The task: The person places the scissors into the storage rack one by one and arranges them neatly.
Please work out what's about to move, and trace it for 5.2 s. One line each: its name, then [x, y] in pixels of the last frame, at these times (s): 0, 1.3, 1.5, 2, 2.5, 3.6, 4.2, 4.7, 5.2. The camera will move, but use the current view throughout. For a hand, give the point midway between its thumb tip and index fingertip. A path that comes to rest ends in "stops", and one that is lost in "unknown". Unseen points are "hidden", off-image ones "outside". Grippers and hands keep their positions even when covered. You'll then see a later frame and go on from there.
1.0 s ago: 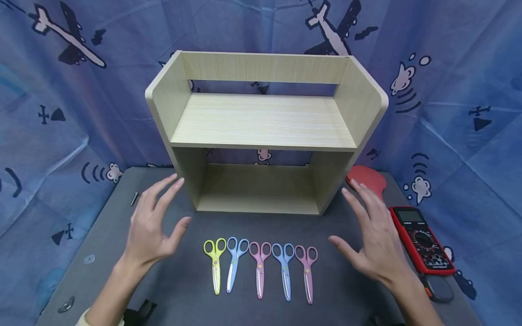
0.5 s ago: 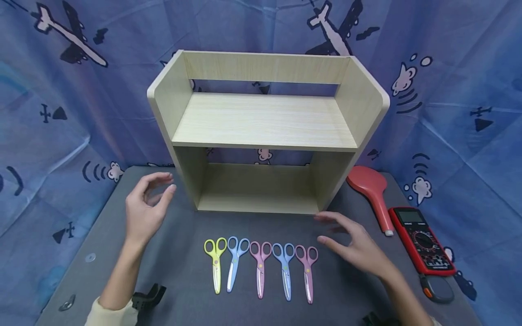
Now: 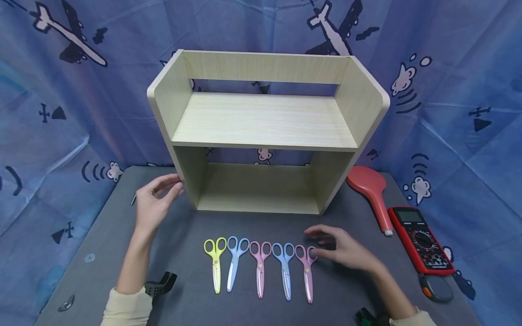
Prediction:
pink scissors: [308, 269] [308, 267] [308, 266] [315, 269] [317, 274] [322, 275] [311, 250] [298, 233] [282, 195]
right hand: [317, 241] [315, 250] [316, 252] [324, 255] [327, 260] [333, 267] [328, 246] [316, 233] [300, 199]

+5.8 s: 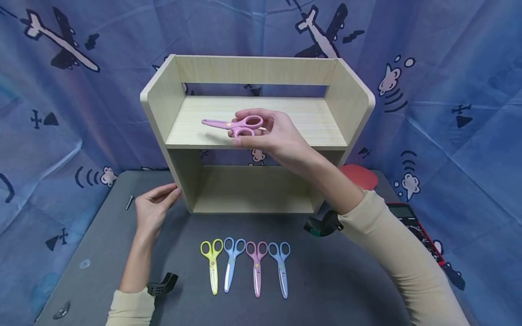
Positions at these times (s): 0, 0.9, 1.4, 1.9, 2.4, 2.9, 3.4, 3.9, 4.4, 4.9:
pink scissors: [231, 125] [202, 112] [199, 116] [194, 116] [190, 119] [187, 119] [185, 122] stops
right hand: [243, 130] [208, 113] [207, 120] [204, 125] [196, 130] [193, 132] [193, 132] [195, 132] [196, 133] [201, 128]

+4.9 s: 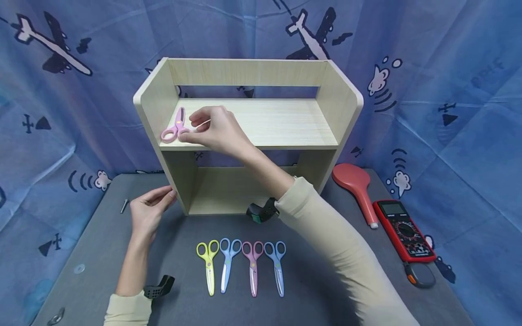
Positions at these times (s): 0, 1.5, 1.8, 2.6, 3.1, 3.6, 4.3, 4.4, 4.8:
blue scissors: [277, 264] [277, 264] [277, 264] [278, 264] [284, 263] [295, 270] [302, 280] [299, 280] [286, 268]
right hand: [195, 130] [279, 243] [279, 247] [282, 251] [289, 252] [302, 262] [315, 273] [313, 274] [303, 265]

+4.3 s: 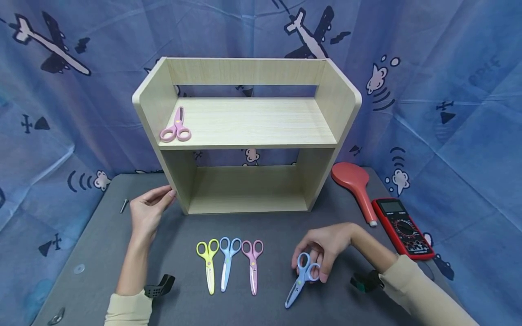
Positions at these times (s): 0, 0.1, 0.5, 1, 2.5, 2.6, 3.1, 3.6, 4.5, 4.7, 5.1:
blue scissors: [302, 278] [298, 278] [286, 266] [262, 213] [207, 114] [207, 114] [200, 119] [203, 121] stops
right hand: [314, 271] [313, 272] [303, 263] [285, 217] [218, 119] [218, 120] [213, 124] [216, 133] [222, 130] [225, 129] [236, 139]

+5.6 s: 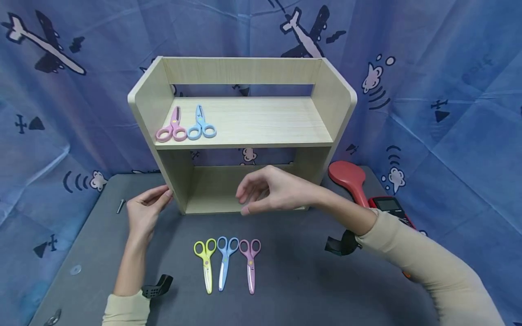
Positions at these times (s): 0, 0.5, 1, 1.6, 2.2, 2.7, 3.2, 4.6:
pink scissors: [250, 261] [250, 261] [250, 261] [253, 264] [257, 265] [266, 266] [271, 273] [246, 159]
right hand: [251, 206] [256, 242] [256, 247] [258, 250] [263, 253] [273, 258] [283, 261] [272, 164]

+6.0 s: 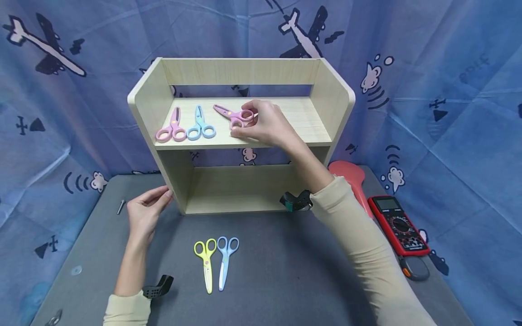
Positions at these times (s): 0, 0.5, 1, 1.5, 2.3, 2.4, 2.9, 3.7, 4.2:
blue scissors: [225, 259] [225, 259] [225, 259] [225, 259] [225, 259] [225, 259] [225, 259] [229, 260] [237, 261]
right hand: [246, 122] [243, 130] [240, 132] [244, 130] [240, 194] [237, 207] [232, 245] [237, 249] [246, 254]

